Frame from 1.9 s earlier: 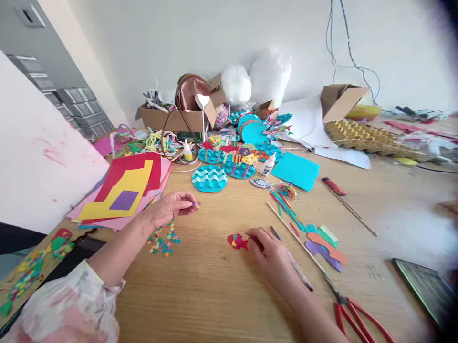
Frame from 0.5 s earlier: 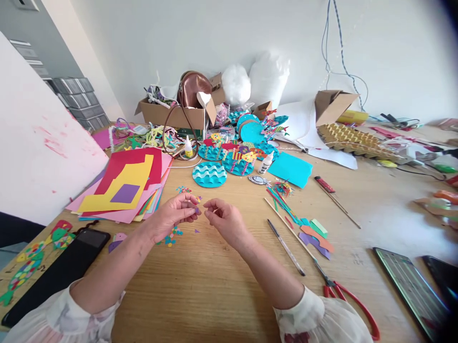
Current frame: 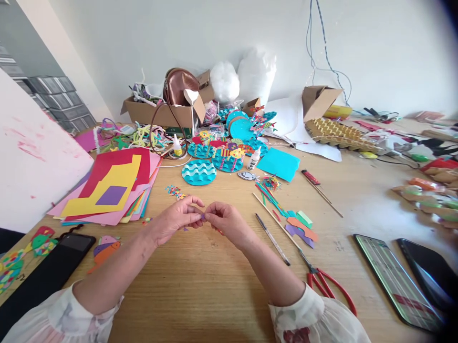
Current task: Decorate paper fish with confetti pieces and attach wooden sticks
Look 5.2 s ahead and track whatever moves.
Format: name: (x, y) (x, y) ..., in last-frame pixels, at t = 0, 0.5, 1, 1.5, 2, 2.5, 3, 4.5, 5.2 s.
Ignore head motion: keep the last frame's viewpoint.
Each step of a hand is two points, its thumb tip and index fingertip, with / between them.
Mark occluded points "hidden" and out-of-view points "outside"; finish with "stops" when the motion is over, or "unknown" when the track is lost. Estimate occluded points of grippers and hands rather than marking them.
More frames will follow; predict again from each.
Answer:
purple confetti piece: (203, 217) (223, 218) (230, 222) (229, 224) (230, 225) (230, 228) hidden hidden hidden
left hand: (204, 216)/(203, 207) (224, 218)/(220, 223) (228, 222)/(226, 227) (228, 226)/(225, 231) (229, 226)/(228, 232) (211, 233)/(220, 233) (217, 238)/(222, 236) stops
right hand: (204, 216)/(205, 219) (224, 217)/(226, 222) (234, 223)/(233, 228) (232, 227)/(231, 232) (233, 228)/(231, 233) (235, 232)/(231, 236) (235, 230)/(232, 236) (231, 230)/(228, 236) (231, 230)/(228, 235)

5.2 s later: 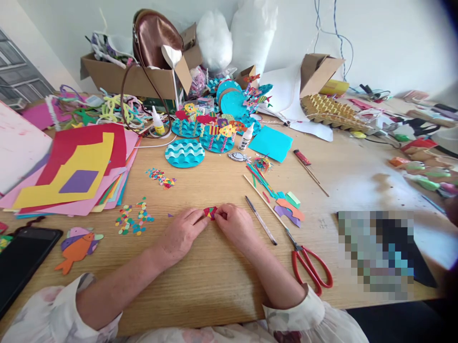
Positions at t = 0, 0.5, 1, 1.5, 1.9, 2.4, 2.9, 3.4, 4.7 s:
left hand: (202, 226)/(212, 219) (202, 227)/(211, 220) (203, 229)/(212, 221) (205, 229)/(212, 220) (204, 228)/(213, 219) (203, 227)/(213, 218) (204, 227)/(213, 219) (200, 225)/(211, 218) (164, 179)/(169, 178)
right hand: (218, 214)/(215, 219) (219, 215)/(216, 220) (218, 215)/(215, 219) (218, 215)/(216, 220) (221, 217)/(215, 218) (220, 217)/(213, 218) (220, 218)/(211, 219) (224, 215)/(215, 217) (225, 208)/(220, 211)

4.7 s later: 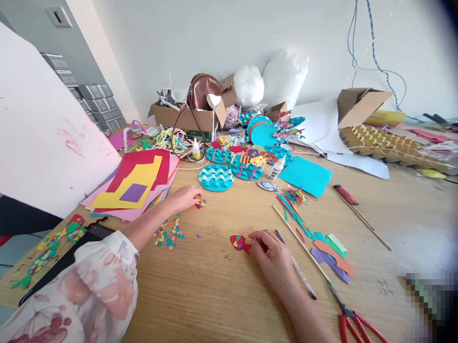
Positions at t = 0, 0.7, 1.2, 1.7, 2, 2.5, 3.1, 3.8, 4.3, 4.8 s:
yellow confetti piece: hidden hidden hidden hidden (203, 204) (240, 227) (243, 236) hidden hidden hidden
left hand: (196, 199)/(200, 199) (195, 199)/(197, 202) (192, 195)/(195, 198) (195, 198)/(198, 199) (202, 204)/(205, 203) (237, 232)/(244, 227) (239, 235)/(246, 231) (223, 239)/(236, 246) (224, 240)/(237, 244) (227, 244)/(239, 244)

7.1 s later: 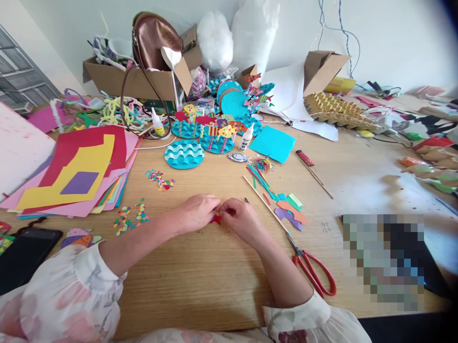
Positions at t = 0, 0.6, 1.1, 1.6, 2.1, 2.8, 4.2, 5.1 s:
left hand: (214, 210)/(215, 216) (213, 212)/(214, 216) (200, 209)/(209, 213) (201, 217)/(209, 218) (207, 222)/(213, 218) stops

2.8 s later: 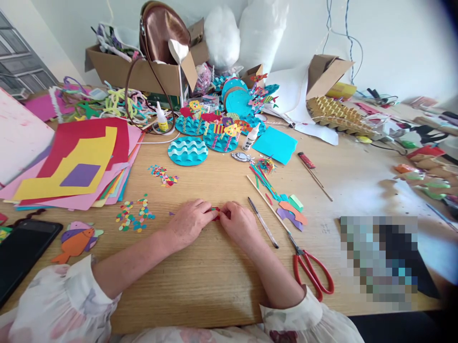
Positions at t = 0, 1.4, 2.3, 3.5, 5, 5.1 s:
left hand: (212, 219)/(217, 216) (212, 218)/(220, 215) (210, 219)/(218, 216) (206, 222)/(218, 219) (169, 180)/(173, 181) (169, 180)/(172, 181)
right hand: (223, 213)/(220, 217) (228, 216)/(220, 220) (226, 217)/(217, 218) (223, 215)/(215, 218) (231, 206)/(223, 207) (231, 205)/(224, 206)

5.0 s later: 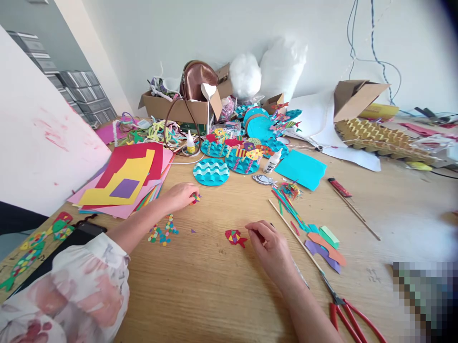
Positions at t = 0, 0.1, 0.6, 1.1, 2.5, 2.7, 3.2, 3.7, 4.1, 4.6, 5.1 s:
green confetti piece: hidden hidden hidden hidden (225, 230) (227, 233) (214, 237) hidden hidden hidden hidden
left hand: (193, 197)/(196, 199) (193, 197)/(196, 199) (191, 197)/(194, 200) (187, 193)/(190, 195) (224, 230)/(225, 224) (229, 234)/(227, 227) (211, 235)/(215, 234) (190, 196)/(195, 198) (186, 195)/(192, 195) (189, 191)/(193, 193) (158, 215)/(161, 219)
right hand: (252, 231)/(244, 231) (252, 230)/(245, 230) (253, 230)/(245, 231) (251, 231)/(244, 232) (239, 234)/(233, 234) (235, 235)/(230, 238) (236, 240)/(231, 247) (248, 233)/(244, 237) stops

